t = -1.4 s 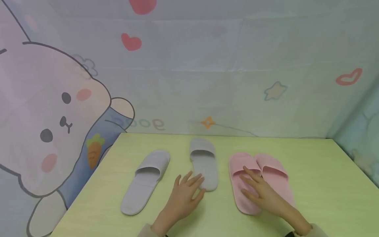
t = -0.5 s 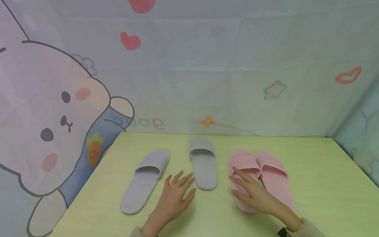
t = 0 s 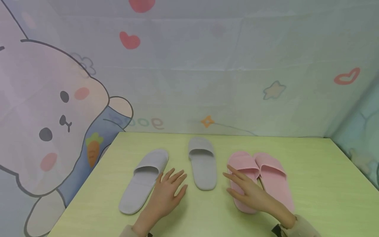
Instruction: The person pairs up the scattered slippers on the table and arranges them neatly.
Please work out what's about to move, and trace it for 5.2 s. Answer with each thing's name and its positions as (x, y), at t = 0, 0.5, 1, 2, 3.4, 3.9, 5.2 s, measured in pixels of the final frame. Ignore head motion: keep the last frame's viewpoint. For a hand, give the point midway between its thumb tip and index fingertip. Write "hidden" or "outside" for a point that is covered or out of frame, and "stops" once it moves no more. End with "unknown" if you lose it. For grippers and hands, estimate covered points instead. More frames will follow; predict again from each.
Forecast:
left hand: (185, 177) (175, 172) (168, 167) (156, 160) (151, 159) (152, 161) (153, 164)
right hand: (223, 177) (220, 174) (217, 171) (212, 165) (205, 156) (204, 154) (200, 150)

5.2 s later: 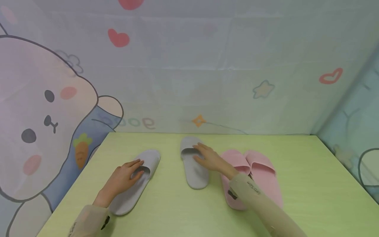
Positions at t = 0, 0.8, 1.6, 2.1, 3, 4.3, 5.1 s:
gray slipper: (136, 182) (136, 182) (136, 182) (136, 182) (137, 182) (144, 181) (153, 180)
gray slipper: (195, 162) (195, 162) (194, 163) (194, 164) (195, 164) (197, 168) (199, 173)
left hand: (145, 165) (146, 165) (147, 168) (147, 169) (147, 170) (153, 169) (163, 168)
right hand: (192, 149) (191, 150) (189, 152) (190, 152) (190, 155) (193, 158) (196, 162)

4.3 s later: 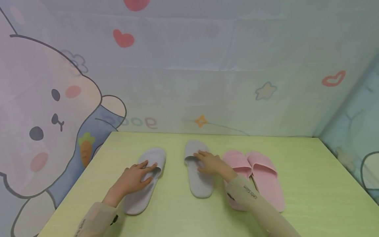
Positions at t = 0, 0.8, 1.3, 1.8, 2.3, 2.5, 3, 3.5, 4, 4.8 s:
gray slipper: (146, 180) (155, 179) (160, 178) (165, 178) (170, 179) (172, 179) (175, 180) stops
gray slipper: (199, 169) (201, 173) (203, 175) (205, 176) (206, 178) (206, 179) (207, 181) stops
left hand: (155, 168) (165, 168) (170, 167) (175, 167) (180, 167) (181, 168) (184, 169) stops
right hand: (195, 159) (197, 162) (199, 164) (200, 166) (201, 167) (202, 168) (203, 170) (203, 172) unknown

